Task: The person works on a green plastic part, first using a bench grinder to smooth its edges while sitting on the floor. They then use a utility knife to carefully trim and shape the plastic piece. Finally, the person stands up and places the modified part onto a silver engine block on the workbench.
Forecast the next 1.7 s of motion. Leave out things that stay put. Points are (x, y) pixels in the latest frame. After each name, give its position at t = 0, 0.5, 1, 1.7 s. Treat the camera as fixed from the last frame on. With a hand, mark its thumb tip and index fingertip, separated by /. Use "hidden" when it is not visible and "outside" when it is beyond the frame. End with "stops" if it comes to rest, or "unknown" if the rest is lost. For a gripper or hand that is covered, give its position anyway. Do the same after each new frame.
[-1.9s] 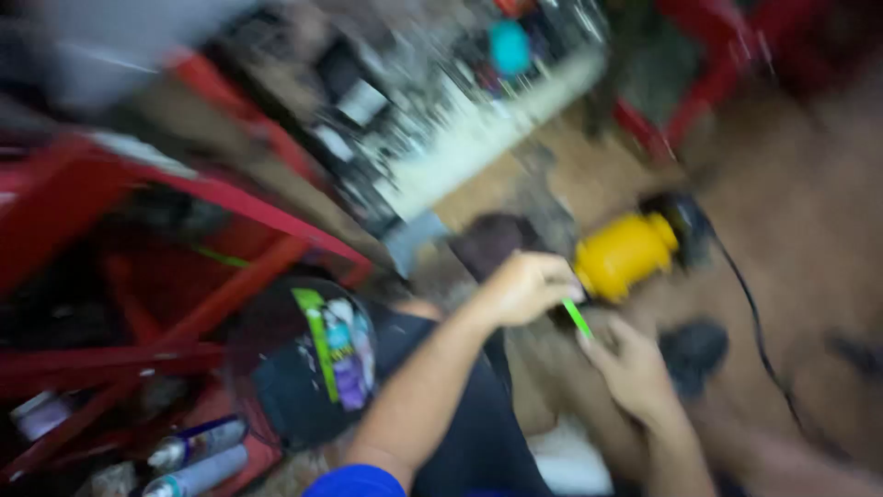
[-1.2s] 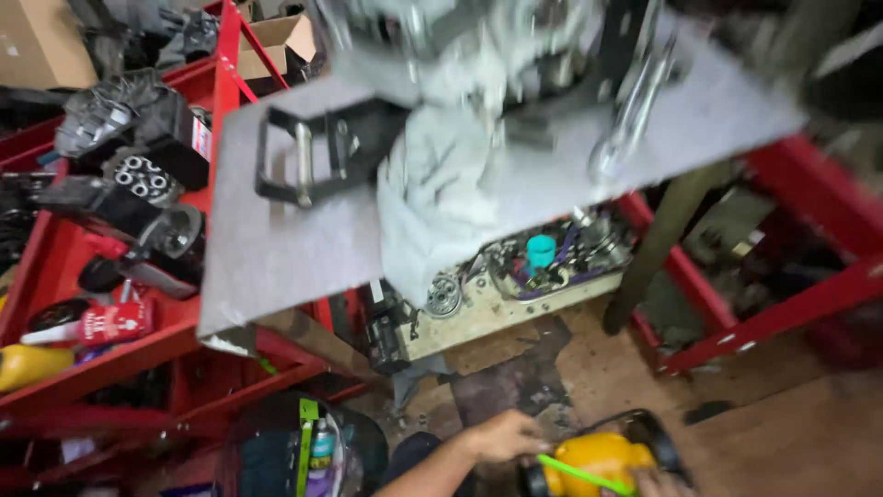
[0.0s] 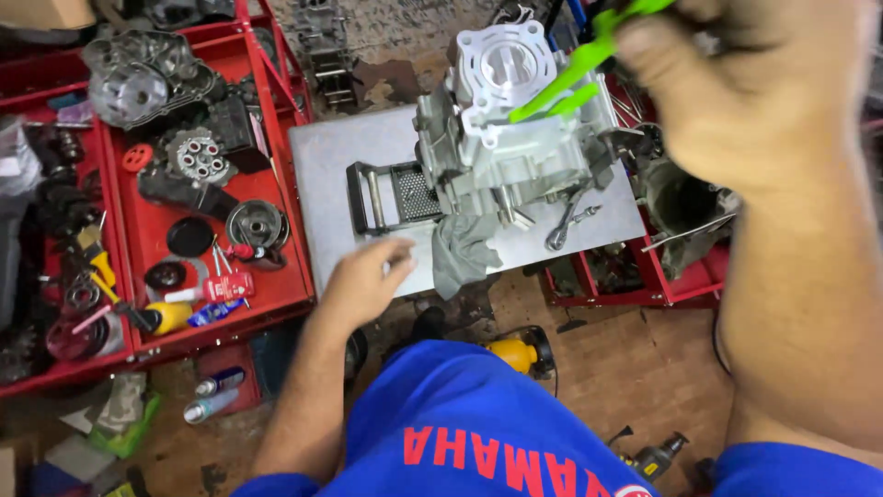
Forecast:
green plastic chain guide: (586, 58) (497, 36) (459, 33) (480, 46)
left hand: (412, 266)/(413, 247) (503, 59)/(494, 1) (493, 61)/(475, 31) (496, 79)/(480, 53)
right hand: (637, 13)/(681, 30) (500, 54)/(505, 34) unknown

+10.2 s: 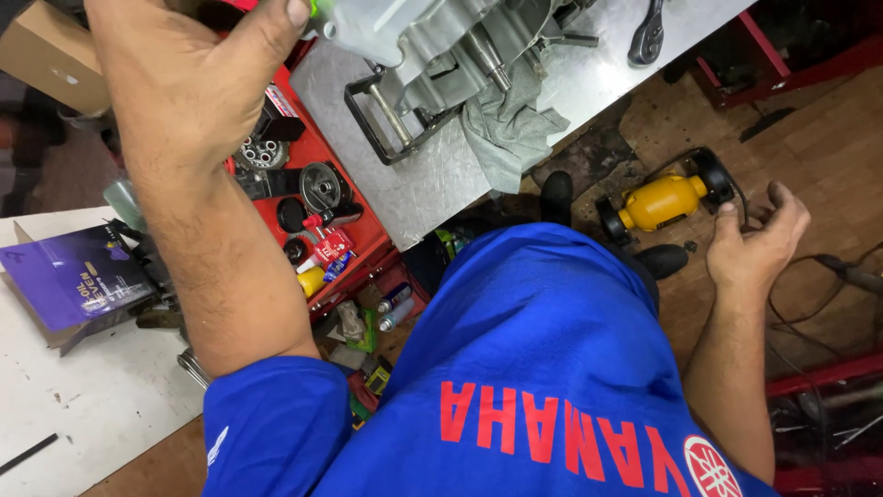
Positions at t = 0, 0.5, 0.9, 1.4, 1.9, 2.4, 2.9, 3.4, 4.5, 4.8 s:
green plastic chain guide: hidden outside outside (418, 144) (676, 270) (640, 300) (613, 284) (619, 269) stops
right hand: (731, 210)/(777, 184) (735, 207)/(780, 182) (748, 220)/(794, 195) (685, 225)/(708, 178) (747, 293)/(753, 270) (667, 289)/(668, 283) (635, 267)/(629, 266) (640, 250)/(641, 247) (633, 243)/(633, 239) (632, 242)/(633, 239)

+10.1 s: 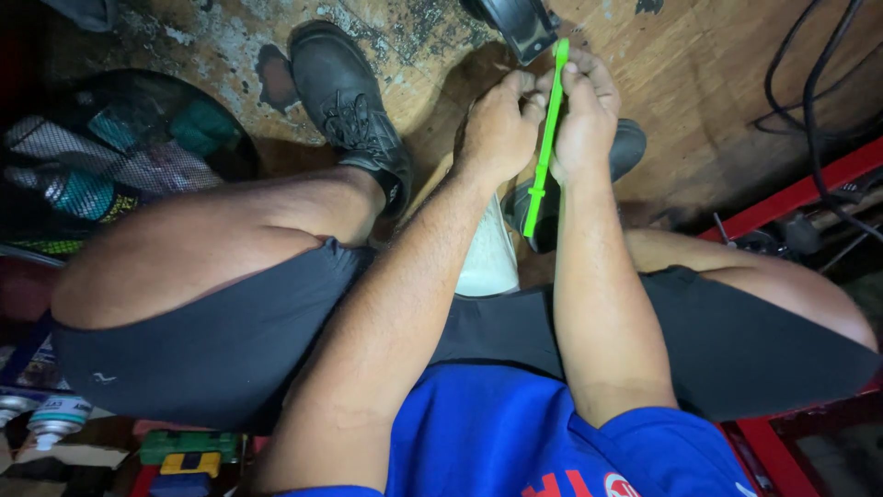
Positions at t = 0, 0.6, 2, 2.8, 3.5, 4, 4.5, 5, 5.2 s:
green plastic chain guide: (548, 138) (578, 179) (536, 138) (530, 143) stops
left hand: (536, 99)/(541, 86) (576, 119)/(560, 144) (534, 100)/(538, 91) (528, 102)/(536, 87) stops
right hand: (569, 68)/(562, 56) (605, 121)/(600, 107) (552, 77)/(552, 68) (549, 65)/(547, 61) stops

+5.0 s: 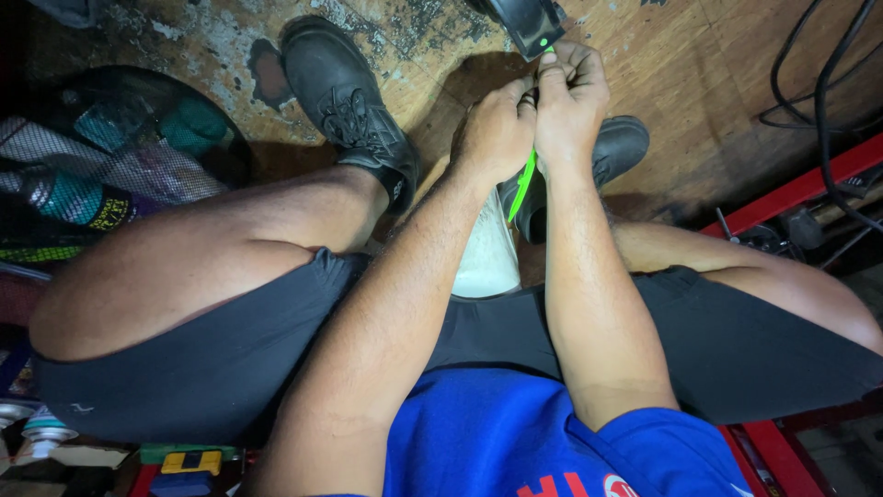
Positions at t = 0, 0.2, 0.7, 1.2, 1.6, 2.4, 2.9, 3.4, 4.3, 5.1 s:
green plastic chain guide: (533, 142) (533, 142) (533, 144) (542, 138) (538, 139) (537, 141) (538, 144) (537, 146) (605, 166) outside
left hand: (528, 101)/(539, 81) (525, 102)/(539, 80) (529, 103)/(542, 85) (539, 113)/(544, 83) (534, 102)/(538, 81) (533, 99)/(543, 85) (531, 105)/(540, 89) (531, 106)/(542, 85) (602, 148)/(606, 132) outside
right hand: (553, 56)/(553, 52) (554, 56)/(555, 50) (554, 60)/(552, 56) (561, 59)/(551, 57) (557, 53)/(547, 53) (557, 53)/(553, 48) (558, 56)/(554, 50) (556, 55)/(553, 54) (666, 101)/(643, 82) outside/(687, 495)

